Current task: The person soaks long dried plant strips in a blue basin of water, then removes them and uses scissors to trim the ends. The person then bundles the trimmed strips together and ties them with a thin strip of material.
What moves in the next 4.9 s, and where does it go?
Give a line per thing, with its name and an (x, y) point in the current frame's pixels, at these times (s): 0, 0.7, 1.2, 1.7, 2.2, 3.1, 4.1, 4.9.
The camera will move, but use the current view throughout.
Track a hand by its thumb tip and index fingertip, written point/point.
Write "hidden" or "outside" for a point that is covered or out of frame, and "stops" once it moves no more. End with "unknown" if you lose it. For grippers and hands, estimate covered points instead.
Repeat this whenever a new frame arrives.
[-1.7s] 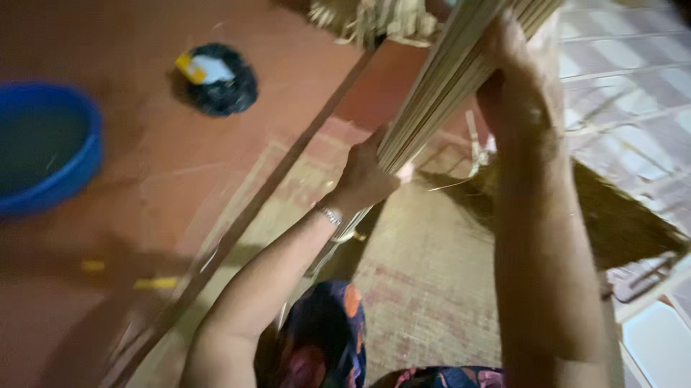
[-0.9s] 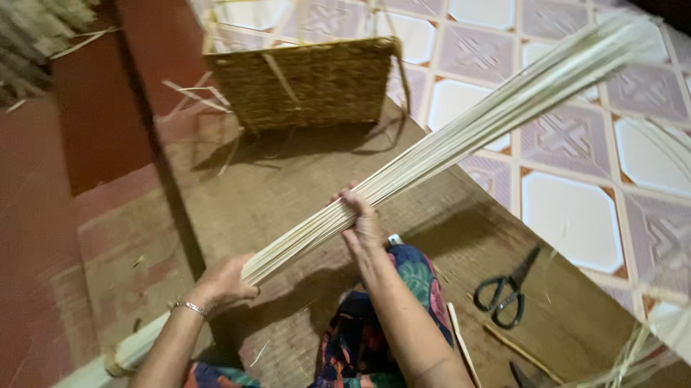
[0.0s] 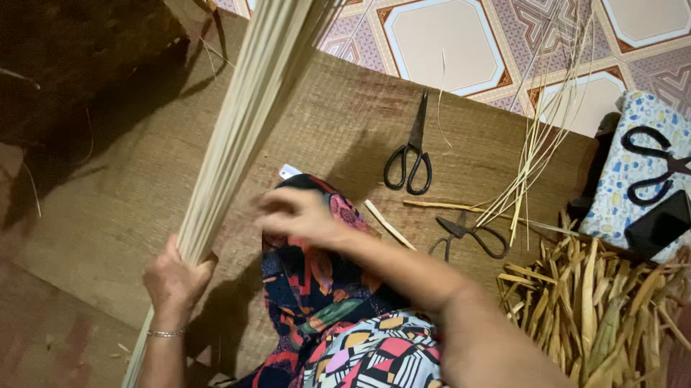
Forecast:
bundle of long pale plant strips: (211, 199) (201, 204) (204, 209) (227, 221) (211, 220) (215, 212) (179, 241) (182, 250)
flat tan tying strip: (491, 213) (495, 213) (373, 200) (217, 244) (381, 178) (451, 197) (169, 291) (61, 264)
left hand: (212, 253)/(186, 241) (204, 258)/(180, 242) (215, 264)/(186, 237) (221, 273)/(197, 220) (211, 274)/(192, 221) (214, 273)/(194, 230) (191, 280)/(174, 234) (167, 262)/(173, 248)
right hand: (267, 221)/(264, 205) (450, 207)/(454, 203) (351, 175)/(351, 169) (221, 217)/(222, 219) (385, 175)/(375, 163) (456, 184)/(449, 187) (217, 257)/(215, 250) (131, 259)/(118, 243)

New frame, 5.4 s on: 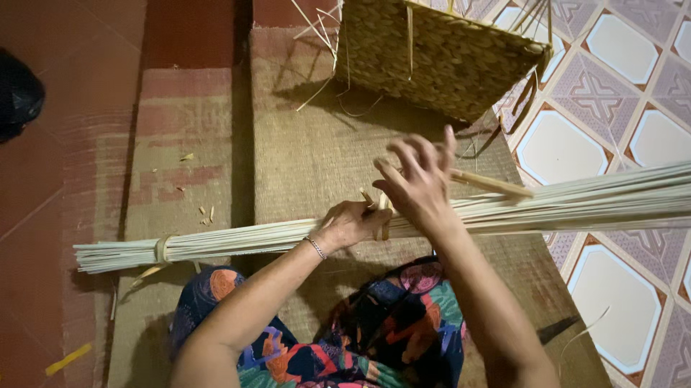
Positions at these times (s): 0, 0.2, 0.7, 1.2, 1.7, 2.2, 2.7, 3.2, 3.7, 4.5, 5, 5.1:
bundle of long pale plant strips: (394, 223) (393, 220) (389, 223) (387, 205) (386, 217) (378, 232) (382, 222) (379, 228) (375, 246) (375, 238) stops
flat tan tying strip: (389, 192) (383, 196) (372, 215) (374, 207) (377, 213) (374, 218) (374, 213) (367, 218) (363, 227) (368, 237) stops
left hand: (382, 217)/(379, 219) (384, 210)/(378, 219) (380, 206)/(375, 214) (368, 183)/(363, 195) (375, 197)/(371, 199) (369, 205)/(369, 196) (369, 208)/(377, 200) (373, 218)/(372, 221) (369, 214)/(366, 223) (364, 234)/(368, 229) (360, 222)/(352, 223) (363, 228)/(353, 225)
right hand: (378, 189)/(380, 168) (398, 260)/(404, 257) (366, 213)/(383, 178) (374, 234)/(378, 233) (387, 226)/(375, 224) (377, 229)/(379, 221) (384, 211)/(386, 204) (381, 210)/(385, 194) (360, 241)/(390, 209) (372, 239)/(378, 235) (371, 234)/(367, 223) (369, 233)/(371, 227)

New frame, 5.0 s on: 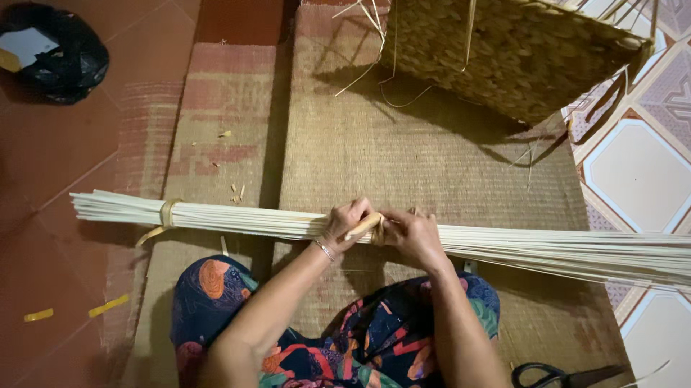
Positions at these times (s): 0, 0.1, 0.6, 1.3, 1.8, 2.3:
bundle of long pale plant strips: (387, 233) (388, 230) (382, 221) (385, 217) (381, 207) (384, 199)
flat tan tying strip: (378, 228) (380, 226) (380, 217) (385, 215) (384, 203) (390, 197)
left hand: (378, 212)/(370, 211) (380, 219)/(370, 214) (373, 195)/(366, 196) (374, 193)/(375, 186) (383, 183)/(382, 177) (382, 187)/(387, 180)
right hand: (387, 226)/(385, 214) (385, 224)/(388, 219) (389, 219)/(395, 222) (398, 212)/(403, 212) (395, 190)/(400, 189) (400, 179)/(404, 178)

